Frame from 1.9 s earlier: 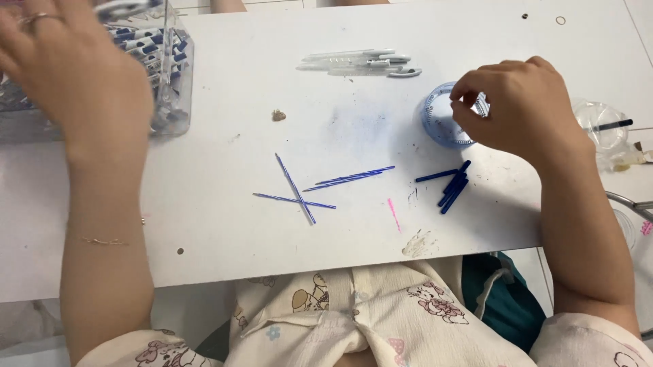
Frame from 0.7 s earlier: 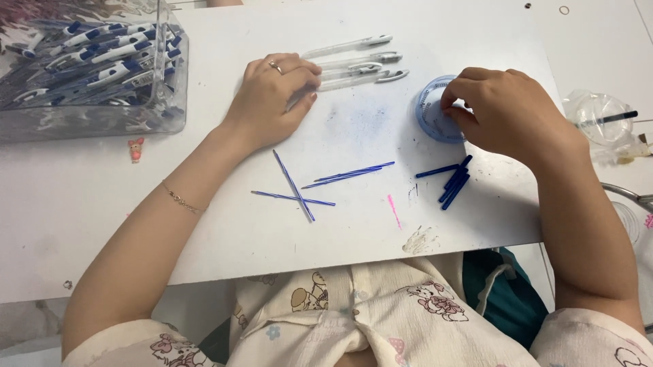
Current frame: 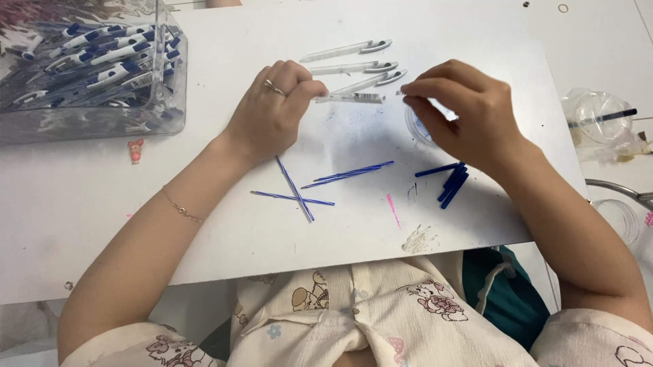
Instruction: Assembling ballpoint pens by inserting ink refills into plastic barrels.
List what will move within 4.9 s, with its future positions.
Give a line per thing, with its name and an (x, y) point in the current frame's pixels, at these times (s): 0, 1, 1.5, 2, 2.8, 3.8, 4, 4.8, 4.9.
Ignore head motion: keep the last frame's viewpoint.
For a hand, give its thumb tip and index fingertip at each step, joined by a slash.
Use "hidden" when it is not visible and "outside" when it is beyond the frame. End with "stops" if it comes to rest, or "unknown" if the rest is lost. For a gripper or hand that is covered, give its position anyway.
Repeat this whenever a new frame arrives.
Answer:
clear pen barrel with white clip: (342, 98) (306, 53) (329, 86) (328, 87) (330, 88) (316, 62) (326, 82) (341, 104) (342, 105)
thin blue ink refill: (354, 171) (354, 171) (358, 173) (388, 101) (385, 85) (307, 67) (322, 83) (331, 103) (332, 104)
short dark blue pen plunger: (436, 170) (436, 170) (436, 170) (436, 170) (436, 170) (433, 167) (412, 134) (399, 110) (399, 111)
left hand: (290, 91)/(316, 93) (267, 79)/(297, 70) (274, 105)/(310, 90) (276, 105)/(311, 90) (278, 105)/(312, 90) (278, 77)/(305, 75) (281, 95)/(314, 86) (285, 106)/(323, 98) (283, 105)/(323, 98)
right hand: (409, 94)/(405, 92) (371, 151)/(378, 116) (374, 168)/(378, 164) (409, 110)/(403, 105) (433, 71)/(424, 82) (439, 174)/(435, 172) (416, 140)/(417, 133) (392, 112)/(390, 104) (390, 115)/(392, 106)

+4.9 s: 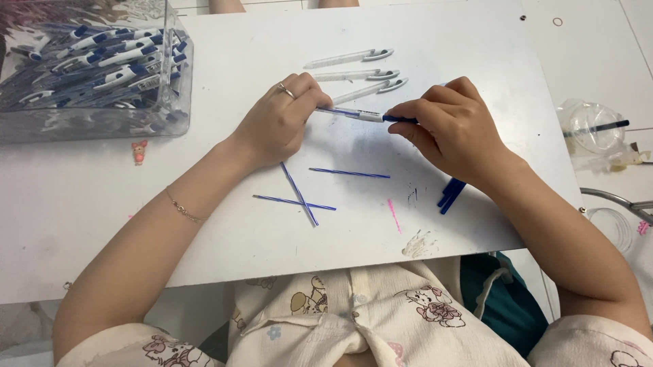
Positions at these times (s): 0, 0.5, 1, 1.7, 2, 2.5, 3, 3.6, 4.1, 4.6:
clear pen barrel with white clip: (344, 112) (351, 113) (316, 73) hidden hidden hidden hidden hidden hidden hidden
clear pen barrel with white clip: (365, 92) (365, 92) (365, 92) (365, 92) (365, 92) (337, 110) (343, 115) (343, 117) (343, 119) (347, 121)
small metal spring: hidden hidden hidden hidden hidden hidden hidden hidden (444, 118) (424, 98)
left hand: (287, 111)/(326, 105) (315, 106)/(332, 112) (264, 79)/(287, 64) (84, 69)/outside (317, 122)/(332, 99) (319, 121)/(324, 97) (299, 125)/(326, 118) (294, 129)/(327, 118) (294, 130)/(327, 119) (302, 129)/(330, 123)
right hand: (391, 123)/(394, 114) (392, 116)/(394, 97) (390, 127)/(400, 94) (445, 129)/(434, 101) (441, 131)/(433, 125) (436, 108)/(424, 98) (449, 114)/(443, 116) (444, 118)/(445, 121) (449, 120)/(441, 114) (429, 102)/(425, 92)

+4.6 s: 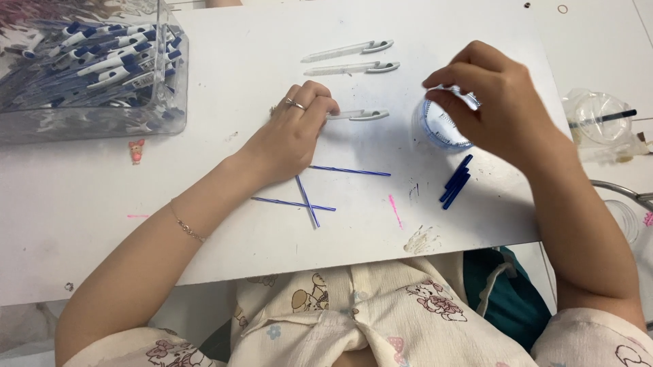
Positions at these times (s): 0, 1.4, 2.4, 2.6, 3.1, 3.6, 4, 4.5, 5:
clear pen barrel with white clip: (346, 115) (328, 86) (340, 97) (326, 78) (327, 81) (331, 86) (333, 90) (336, 96) (341, 103)
thin blue ink refill: (350, 170) (379, 103) (370, 91) (314, 86) (315, 88) (320, 91) (323, 94) (328, 98) (332, 104)
short dark blue pen plunger: (459, 170) (459, 170) (459, 170) (459, 170) (439, 163) (416, 148) (415, 157) (420, 109) (403, 96)
short dark blue pen plunger: (453, 185) (453, 185) (453, 185) (453, 185) (436, 169) (425, 161) (408, 139) stops
left hand: (300, 124)/(330, 117) (293, 106)/(315, 91) (301, 108)/(324, 101) (294, 98)/(313, 88) (296, 97)/(316, 89) (300, 100)/(319, 94) (302, 101)/(321, 97) (304, 105)/(325, 101) (311, 109)/(328, 106)
right hand: (431, 93)/(426, 83) (429, 97)/(425, 93) (415, 108)/(423, 59) (451, 157)/(443, 156) (462, 161)/(465, 166) (445, 166)/(441, 154) (443, 167)/(439, 149) (437, 109)/(431, 104) (424, 92)/(425, 99)

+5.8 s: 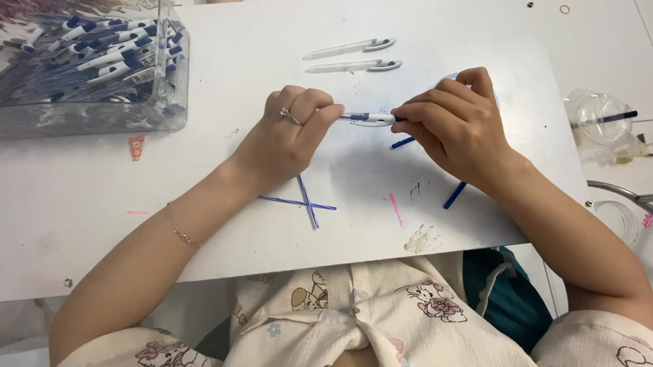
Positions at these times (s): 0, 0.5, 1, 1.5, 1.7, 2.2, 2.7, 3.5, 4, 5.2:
clear pen barrel with white clip: (352, 118) (79, 12) hidden hidden hidden hidden hidden hidden hidden hidden
clear pen barrel with white clip: (354, 66) (354, 66) (354, 66) (359, 90) (354, 110) (352, 110) (345, 105) (294, 44) (316, 64) (324, 72)
clear pen barrel with white clip: (350, 48) (350, 48) (350, 48) (344, 81) (334, 100) (335, 100) (324, 103) stops
thin blue ink refill: (305, 192) (305, 192) (305, 192) (305, 192) (305, 192) (305, 192) (305, 192) (299, 187) (387, 96) (317, 77)
small metal spring: hidden hidden hidden hidden (413, 97) (397, 108) (386, 102) hidden hidden hidden
left hand: (311, 106)/(336, 110) (87, 88)/(30, 16) (277, 47)/(288, 13) (332, 96)/(340, 83) (322, 104)/(331, 99) (318, 104)/(330, 104) (319, 98)/(322, 98) (289, 55)/(306, 70) (307, 71)/(323, 75) (311, 83)/(325, 85)
right hand: (391, 119)/(400, 114) (463, 104)/(460, 90) (466, 107)/(464, 112) (458, 96)/(450, 86) (423, 102)/(416, 97) (410, 107)/(404, 109) (398, 99)/(391, 104) (331, 229)/(315, 220) (445, 105)/(425, 115) (427, 152)/(422, 137)

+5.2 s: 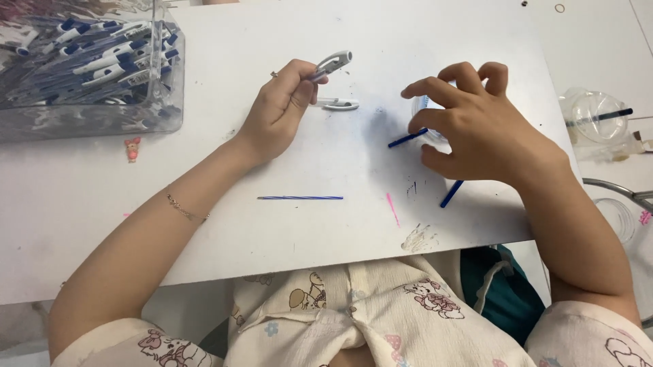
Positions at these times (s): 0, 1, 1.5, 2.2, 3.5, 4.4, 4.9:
clear pen barrel with white clip: (319, 71) (342, 101) (355, 117) hidden hidden hidden hidden
clear pen barrel with white clip: (320, 103) (320, 103) (320, 103) (320, 103) (324, 103) (338, 110) (339, 111)
thin blue ink refill: (313, 76) (332, 100) hidden hidden hidden hidden hidden
thin blue ink refill: (300, 198) (300, 198) (300, 198) (300, 198) (310, 85) (321, 96) (324, 97)
short dark blue pen plunger: (408, 138) (401, 96) (393, 117) hidden hidden hidden hidden
short dark blue pen plunger: (453, 192) (453, 192) (453, 192) (445, 196) (440, 185) stops
left hand: (307, 82)/(321, 84) (324, 105)/(341, 100) (335, 103)/(353, 103) (69, 76)/(59, 56) (311, 107)/(316, 92) (324, 111)/(318, 111) (325, 112)/(317, 112)
right hand: (423, 150)/(419, 135) (426, 90)/(417, 95) (401, 122)/(395, 110) (453, 187)/(447, 182) (449, 113)/(444, 108) (456, 102)/(444, 91) (448, 114)/(446, 110)

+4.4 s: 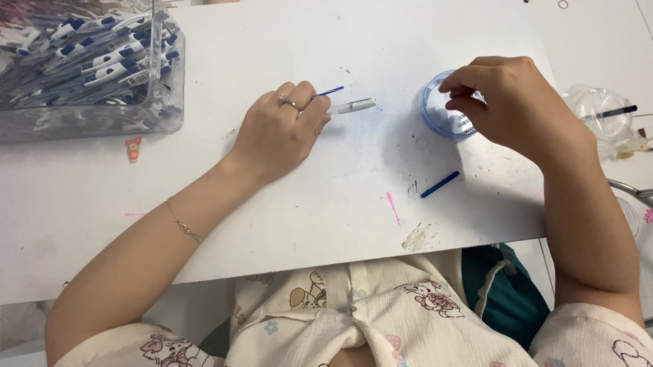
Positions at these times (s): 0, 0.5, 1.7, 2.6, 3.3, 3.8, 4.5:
clear pen barrel with white clip: (337, 109) (338, 110) (346, 121) (354, 125) (349, 113) (358, 121) (358, 122)
thin blue ink refill: (318, 95) (322, 95) (327, 107) (479, 70) (342, 117) (351, 122) (351, 124)
short dark blue pen plunger: (441, 185) (441, 185) (441, 185) (441, 185) (441, 185) (418, 143) (417, 103)
left hand: (323, 110)/(317, 110) (324, 110)/(316, 111) (334, 120)/(323, 127) (339, 124)/(337, 126) (331, 122)/(333, 119) (340, 122)/(337, 122) (340, 124)/(335, 124)
right hand: (456, 100)/(444, 89) (448, 112)/(446, 108) (395, 115)/(383, 98) (572, 22)/(547, 37) (428, 168)/(421, 149) (440, 143)/(427, 140) (440, 97)/(445, 100)

